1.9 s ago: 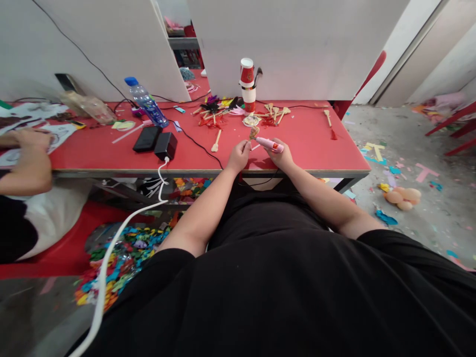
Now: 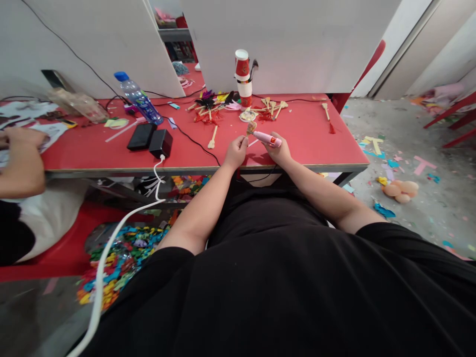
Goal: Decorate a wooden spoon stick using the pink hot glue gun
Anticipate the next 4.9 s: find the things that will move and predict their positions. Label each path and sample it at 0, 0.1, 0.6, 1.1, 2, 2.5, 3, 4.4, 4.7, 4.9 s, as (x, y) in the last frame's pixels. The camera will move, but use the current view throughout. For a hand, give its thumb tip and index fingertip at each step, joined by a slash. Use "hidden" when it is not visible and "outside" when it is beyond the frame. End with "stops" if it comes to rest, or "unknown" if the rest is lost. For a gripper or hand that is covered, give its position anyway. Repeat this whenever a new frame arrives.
right hand: (262, 142)/(268, 144) (262, 142)/(267, 144) (261, 142)/(266, 144) (261, 142)/(266, 145) (261, 142)/(267, 145) (260, 143)/(267, 144) (262, 139)/(265, 139) (262, 136)/(264, 134) (261, 136)/(260, 133) unknown

